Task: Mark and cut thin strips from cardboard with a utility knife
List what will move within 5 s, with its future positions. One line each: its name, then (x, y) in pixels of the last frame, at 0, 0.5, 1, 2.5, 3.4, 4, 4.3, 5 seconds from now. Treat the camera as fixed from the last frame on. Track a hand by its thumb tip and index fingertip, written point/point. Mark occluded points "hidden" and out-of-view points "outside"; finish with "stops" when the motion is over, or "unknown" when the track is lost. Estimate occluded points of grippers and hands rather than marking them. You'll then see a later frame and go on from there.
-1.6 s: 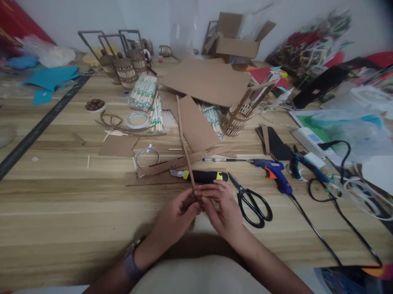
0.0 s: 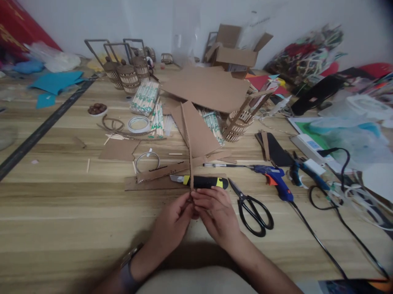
thin cardboard strip: (192, 170) (196, 173) (192, 174) (192, 178) (196, 184) (195, 185) (199, 186) (199, 186)
right hand: (198, 206)/(193, 204) (207, 200)/(200, 202) (198, 206)/(195, 206) (199, 204)/(195, 203) (203, 201)/(198, 202) (199, 204)/(196, 204) (208, 201)/(203, 203) (206, 200)/(202, 202)

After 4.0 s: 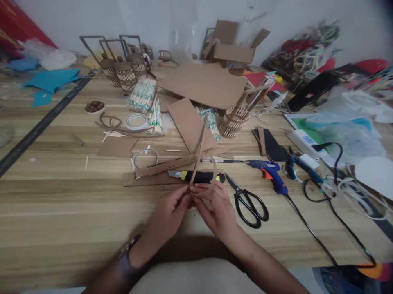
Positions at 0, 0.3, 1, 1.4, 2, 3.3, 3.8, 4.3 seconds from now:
left hand: (191, 195)/(198, 189) (192, 197)/(200, 195) (191, 197)/(200, 194) (192, 195)/(199, 189) (190, 193)/(198, 189) (183, 200)/(188, 191) (195, 201)/(199, 206) (197, 196)/(201, 194)
right hand: (196, 198)/(193, 197) (205, 194)/(200, 196) (203, 193)/(199, 195) (194, 198)/(195, 198) (195, 197)/(194, 199) (198, 195)/(198, 197) (195, 201)/(194, 202) (195, 199)/(194, 197)

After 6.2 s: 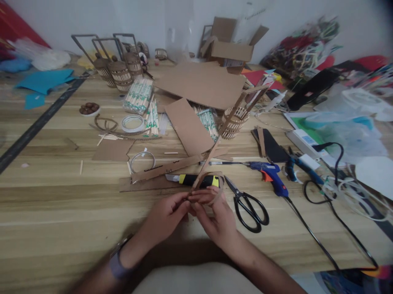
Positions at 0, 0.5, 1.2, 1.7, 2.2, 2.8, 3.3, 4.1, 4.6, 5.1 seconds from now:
thin cardboard strip: (192, 192) (191, 194) (190, 193) (191, 193) (192, 194) (192, 193) (192, 195) (192, 200) stops

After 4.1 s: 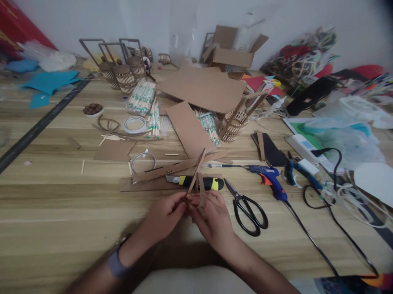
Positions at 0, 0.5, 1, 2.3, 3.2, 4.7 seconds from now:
thin cardboard strip: (192, 202) (192, 204) (192, 201) (193, 203) (196, 205) (205, 205)

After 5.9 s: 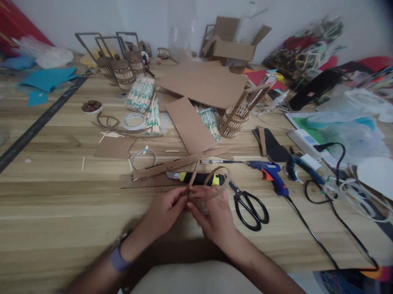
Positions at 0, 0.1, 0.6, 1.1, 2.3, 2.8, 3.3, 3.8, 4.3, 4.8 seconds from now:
thin cardboard strip: (212, 196) (212, 197) (219, 194) (221, 199) (231, 203) (229, 194) (239, 202) (244, 199) (247, 198) (230, 173)
left hand: (189, 197)/(196, 193) (189, 196)/(197, 193) (190, 201)/(197, 197) (189, 198)/(197, 196) (189, 199)/(198, 197) (189, 198)/(196, 196) (187, 199)/(196, 197) (188, 198)/(196, 197) (186, 202)/(196, 202) (189, 198)/(197, 198)
right hand: (193, 201)/(191, 199) (193, 199)/(191, 199) (201, 198)/(195, 198) (194, 199)/(191, 201) (198, 199)/(192, 196) (194, 200)/(189, 201) (197, 200)/(193, 200) (195, 199)/(191, 200) (200, 198)/(195, 198) (193, 199)/(192, 201)

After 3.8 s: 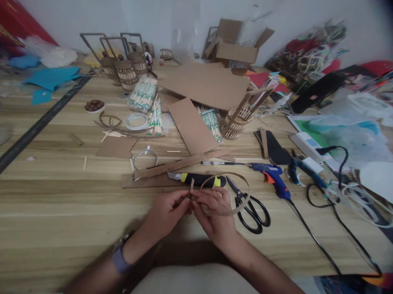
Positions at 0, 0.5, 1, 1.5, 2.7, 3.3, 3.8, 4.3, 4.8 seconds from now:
thin cardboard strip: (246, 201) (249, 201) (232, 174) (225, 170) (215, 167) (210, 170) stops
left hand: (189, 199)/(198, 198) (188, 203)/(197, 203) (190, 199)/(199, 199) (190, 200)/(198, 199) (187, 193)/(187, 198) (189, 200)/(193, 202) (189, 203)/(197, 203) stops
right hand: (196, 200)/(193, 201) (201, 199)/(197, 199) (195, 201)/(193, 202) (196, 202)/(195, 204) (194, 198)/(206, 214) (195, 201)/(192, 203) (197, 202)/(195, 206) (196, 203)/(194, 204) (196, 202)/(192, 202)

